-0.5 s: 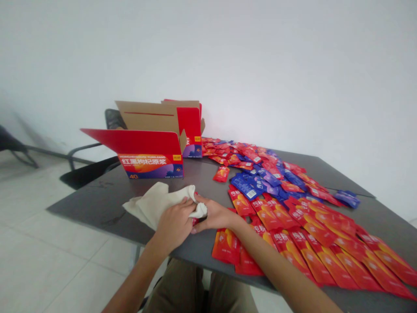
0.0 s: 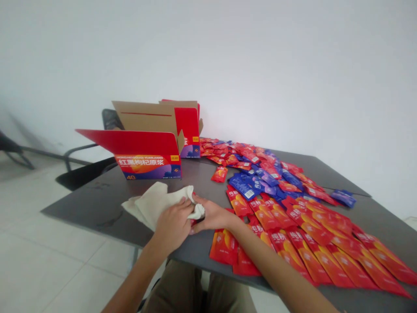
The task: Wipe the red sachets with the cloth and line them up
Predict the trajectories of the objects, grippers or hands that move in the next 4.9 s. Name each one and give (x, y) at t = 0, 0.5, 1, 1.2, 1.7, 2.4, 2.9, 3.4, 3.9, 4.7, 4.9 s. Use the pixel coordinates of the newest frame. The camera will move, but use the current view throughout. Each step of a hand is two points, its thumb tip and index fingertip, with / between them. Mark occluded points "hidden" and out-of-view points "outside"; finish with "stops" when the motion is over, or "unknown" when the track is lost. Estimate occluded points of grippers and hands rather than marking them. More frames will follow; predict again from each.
off-white cloth: (158, 203) (158, 209) (156, 216) (159, 203) (158, 205) (158, 204) (159, 203) (159, 209) (157, 215) (159, 209) (159, 206)
red sachet: (192, 212) (191, 206) (190, 201) hidden hidden hidden hidden hidden hidden hidden hidden
left hand: (184, 222)/(198, 212) (182, 227)/(197, 213) (180, 232)/(196, 216) (185, 221)/(198, 213) (185, 223)/(198, 215) (186, 222)/(197, 215) (185, 221)/(198, 214) (183, 227)/(197, 214) (181, 230)/(196, 216) (183, 227)/(199, 215) (185, 225)/(198, 213)

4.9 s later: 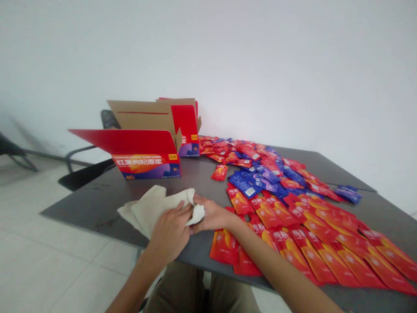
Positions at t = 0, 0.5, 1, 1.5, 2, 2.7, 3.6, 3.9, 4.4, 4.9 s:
off-white cloth: (156, 207) (157, 204) (155, 208) (153, 215) (153, 216) (152, 207) (153, 216) (154, 206) (155, 206) (152, 217)
red sachet: hidden hidden hidden (188, 232) (187, 233) (189, 220) (187, 200) (187, 208) (187, 222) (187, 199)
left hand: (183, 226)/(197, 214) (185, 222)/(199, 214) (183, 224)/(197, 213) (179, 228)/(195, 213) (175, 234)/(192, 215) (177, 224)/(191, 208) (177, 230)/(191, 215) (182, 221)/(194, 212) (179, 222)/(194, 209) (176, 230)/(191, 215)
right hand: (189, 236)/(184, 209) (188, 236)/(182, 205) (188, 238)/(181, 205) (188, 238)/(179, 210) (188, 240)/(179, 209) (186, 239)/(181, 200) (187, 239)/(181, 207) (186, 235)/(180, 205) (185, 236)/(180, 206) (187, 238)/(181, 210)

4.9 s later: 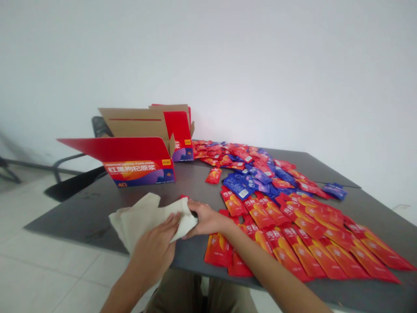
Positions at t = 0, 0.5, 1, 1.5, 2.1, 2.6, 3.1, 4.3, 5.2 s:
off-white cloth: (149, 220) (145, 221) (150, 210) (151, 208) (146, 227) (146, 221) (149, 210) (154, 214) (155, 210)
red sachet: (184, 201) (184, 200) hidden hidden (182, 202) (183, 200) (188, 217) hidden hidden
left hand: (173, 233)/(188, 217) (174, 232)/(187, 215) (176, 226)/(188, 213) (178, 224)/(190, 215) (173, 242)/(185, 223) (175, 231)/(188, 216) (179, 222)/(189, 215) (174, 232)/(189, 213) (175, 228)/(190, 212)

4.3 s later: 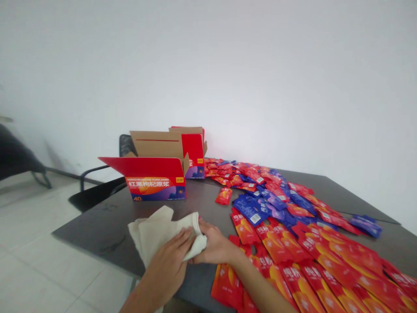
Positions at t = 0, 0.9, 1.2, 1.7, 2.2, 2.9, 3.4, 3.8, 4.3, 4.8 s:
off-white cloth: (164, 234) (165, 229) (162, 222) (162, 232) (155, 242) (161, 226) (156, 240) (156, 237) (152, 240) (129, 231)
red sachet: hidden hidden (194, 242) (194, 231) (194, 222) (191, 246) (193, 222) (196, 223) (196, 226) (189, 237)
left hand: (182, 256)/(198, 236) (183, 251)/(199, 235) (183, 246)/(198, 231) (183, 253)/(198, 236) (179, 258)/(193, 238) (183, 249)/(198, 233) (178, 257)/(194, 236) (179, 251)/(195, 233) (177, 254)/(192, 235) (150, 239)/(164, 224)
right hand: (190, 265)/(186, 229) (190, 264)/(186, 229) (189, 262)/(186, 226) (190, 264)/(186, 229) (190, 266)/(186, 229) (189, 262)/(186, 228) (190, 266)/(187, 226) (190, 265)/(185, 227) (191, 264)/(190, 224) (186, 260)/(196, 216)

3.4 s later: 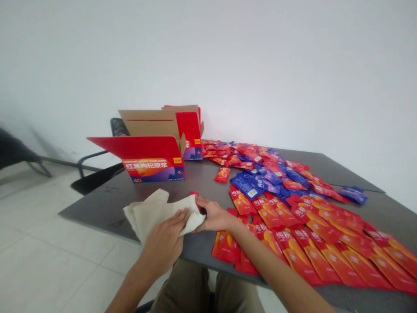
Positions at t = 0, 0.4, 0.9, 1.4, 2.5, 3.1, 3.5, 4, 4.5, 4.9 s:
off-white cloth: (160, 213) (160, 211) (156, 214) (134, 207) (134, 207) (133, 208) (133, 206) (134, 208) stops
red sachet: (194, 197) (197, 198) (197, 201) (190, 210) (210, 200) (315, 206) hidden hidden hidden hidden
left hand: (182, 226)/(195, 209) (183, 222)/(196, 207) (181, 224)/(194, 208) (154, 213)/(167, 200) (159, 214)/(170, 199) (159, 213)/(168, 201) (159, 215)/(168, 201) (160, 219)/(170, 204) (157, 223)/(167, 207) (157, 226)/(169, 206)
right hand: (193, 233)/(188, 201) (193, 232)/(187, 202) (194, 232)/(191, 200) (189, 228)/(196, 193) (206, 194)/(206, 189) (315, 198)/(312, 187) (316, 181)/(314, 178) (265, 155)/(265, 152) (247, 157)/(246, 150) (249, 154)/(247, 151)

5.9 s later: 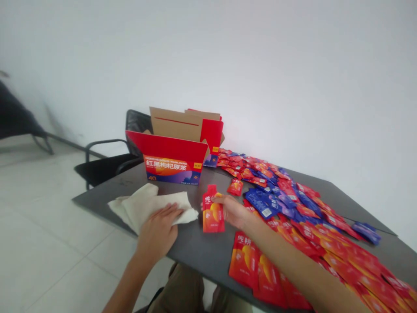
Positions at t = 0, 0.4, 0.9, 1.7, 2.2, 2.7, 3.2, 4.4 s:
off-white cloth: (150, 208) (151, 207) (178, 207) (182, 205) (179, 204) (181, 201) (179, 200) (181, 203)
red sachet: (213, 211) (209, 216) (208, 220) hidden hidden (210, 221) (210, 222) hidden
left hand: (171, 223)/(183, 210) (172, 223)/(184, 210) (196, 220)/(208, 209) (200, 224)/(212, 214) (198, 222)/(209, 211) (201, 218)/(212, 211) (200, 217)/(210, 209) (200, 223)/(212, 212)
right hand: (210, 200)/(210, 202) (217, 210)/(220, 196) (207, 234)/(204, 208) (206, 229)/(202, 209) (205, 231)/(203, 209) (204, 229)/(203, 208) (205, 230)/(204, 206) unknown

